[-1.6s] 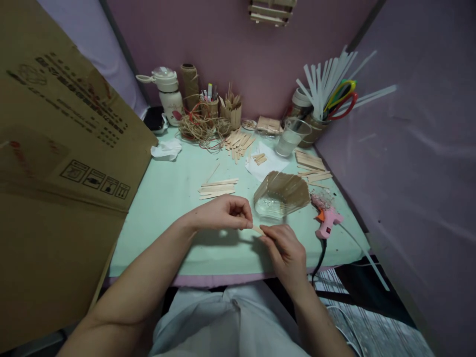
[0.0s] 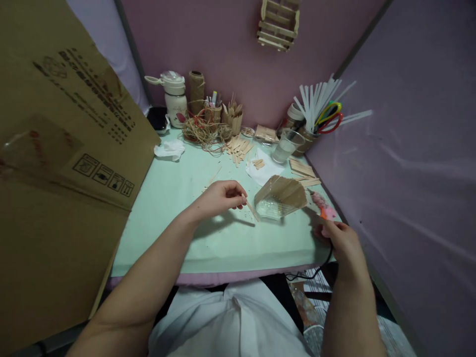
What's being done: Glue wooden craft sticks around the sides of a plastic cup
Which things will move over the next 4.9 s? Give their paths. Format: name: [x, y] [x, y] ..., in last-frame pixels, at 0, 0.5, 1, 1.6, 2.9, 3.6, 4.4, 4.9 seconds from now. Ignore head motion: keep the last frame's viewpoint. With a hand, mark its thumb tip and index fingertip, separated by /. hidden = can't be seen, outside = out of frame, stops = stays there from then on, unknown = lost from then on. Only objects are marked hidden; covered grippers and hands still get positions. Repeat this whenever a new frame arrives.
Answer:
pink hot glue gun: [326, 211] [349, 218] [287, 227] [267, 224] [270, 225] [276, 226] [329, 230] [322, 217]
wooden craft stick: [252, 210] [248, 222] [241, 212] [228, 213] [229, 215] [231, 215] [235, 213] [235, 208]
left hand: [247, 201]/[246, 200] [244, 211]/[247, 210] [232, 207]/[234, 209] [225, 213]/[225, 213] [223, 213]/[224, 214] [223, 213]/[224, 214] [224, 210]/[226, 210] [226, 205]/[228, 204]
right hand: [317, 219]/[322, 224] [344, 222]/[335, 219] [279, 235]/[272, 234] [261, 231]/[255, 233] [263, 233]/[261, 237] [269, 233]/[266, 234] [322, 230]/[314, 230] [321, 221]/[324, 220]

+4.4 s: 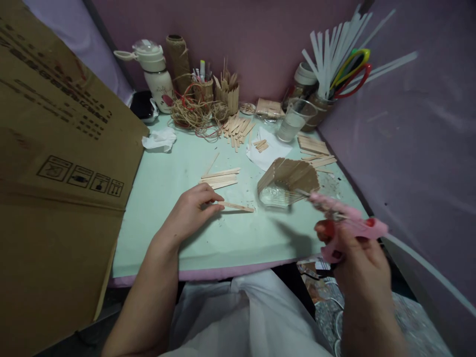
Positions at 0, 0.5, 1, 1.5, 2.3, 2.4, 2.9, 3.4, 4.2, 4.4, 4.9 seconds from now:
pink hot glue gun: [350, 224] [338, 204] [343, 204] stops
wooden craft stick: [234, 206] [234, 200] [239, 201] [253, 205] [285, 216] [286, 216] [285, 203] [280, 202] [276, 200] stops
left hand: [221, 204]/[224, 203] [222, 198]/[225, 197] [230, 197]/[232, 196] [250, 206]/[253, 204] [260, 178]/[287, 183] [264, 180]/[281, 186] [273, 184]/[281, 189] [263, 188]/[294, 177] [267, 193]/[289, 185] stops
right hand: [338, 222]/[328, 220] [337, 207]/[341, 205] [328, 214]/[351, 202] [254, 209]/[256, 209] [303, 219]/[303, 224] [305, 220]/[305, 224] [299, 203]/[299, 207] [293, 198]/[297, 200] [287, 194]/[293, 198] stops

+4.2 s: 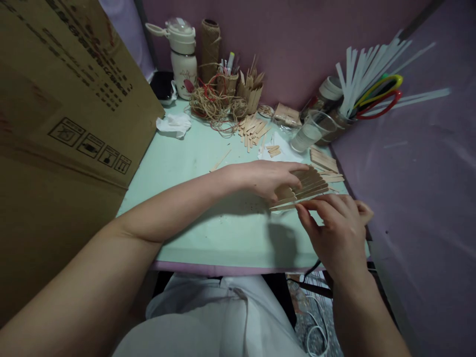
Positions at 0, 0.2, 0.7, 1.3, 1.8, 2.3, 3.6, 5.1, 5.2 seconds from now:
left hand: [276, 198]/[298, 195] [278, 199]/[296, 195] [277, 200]/[296, 195] [281, 200]/[291, 194] [283, 201]/[291, 194] [282, 201]/[299, 189] [279, 214]/[299, 166] [275, 214]/[299, 168] [273, 213]/[299, 168]
right hand: [297, 203]/[303, 209] [297, 202]/[302, 208] [298, 201]/[304, 208] [299, 200]/[304, 207] [300, 199]/[303, 206] [300, 201]/[301, 203] [303, 205]/[311, 194] [278, 210]/[322, 186] [278, 210]/[323, 186]

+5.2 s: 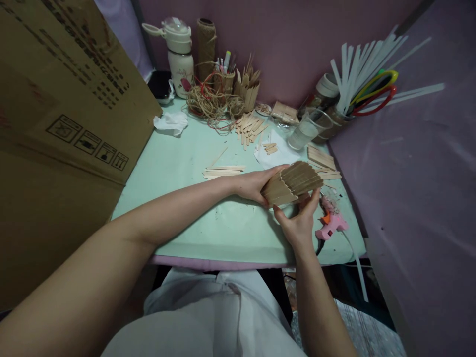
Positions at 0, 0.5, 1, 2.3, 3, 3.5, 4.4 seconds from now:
left hand: [268, 209]/[293, 165] [268, 209]/[293, 165] [270, 209]/[293, 165] [273, 209]/[294, 166] [284, 201]/[294, 161] [285, 202]/[295, 162] [276, 212]/[294, 161]
right hand: [273, 207]/[317, 183] [274, 208]/[319, 184] [275, 208]/[317, 183] [298, 198]/[294, 199] [300, 197]/[295, 196] [299, 198]/[296, 196] [323, 202]/[347, 181]

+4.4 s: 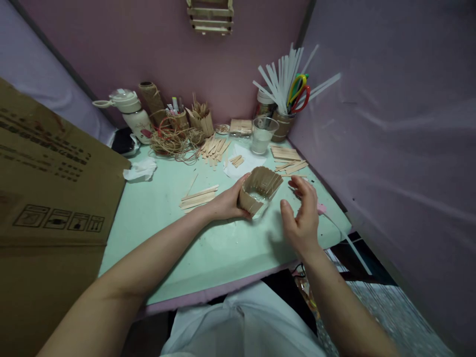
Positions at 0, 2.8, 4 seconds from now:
left hand: [254, 221]/[254, 170] [244, 211]/[240, 178] [181, 197]/[186, 196]
right hand: [283, 200]/[292, 177] [263, 213]/[276, 188] [267, 215]/[278, 196]

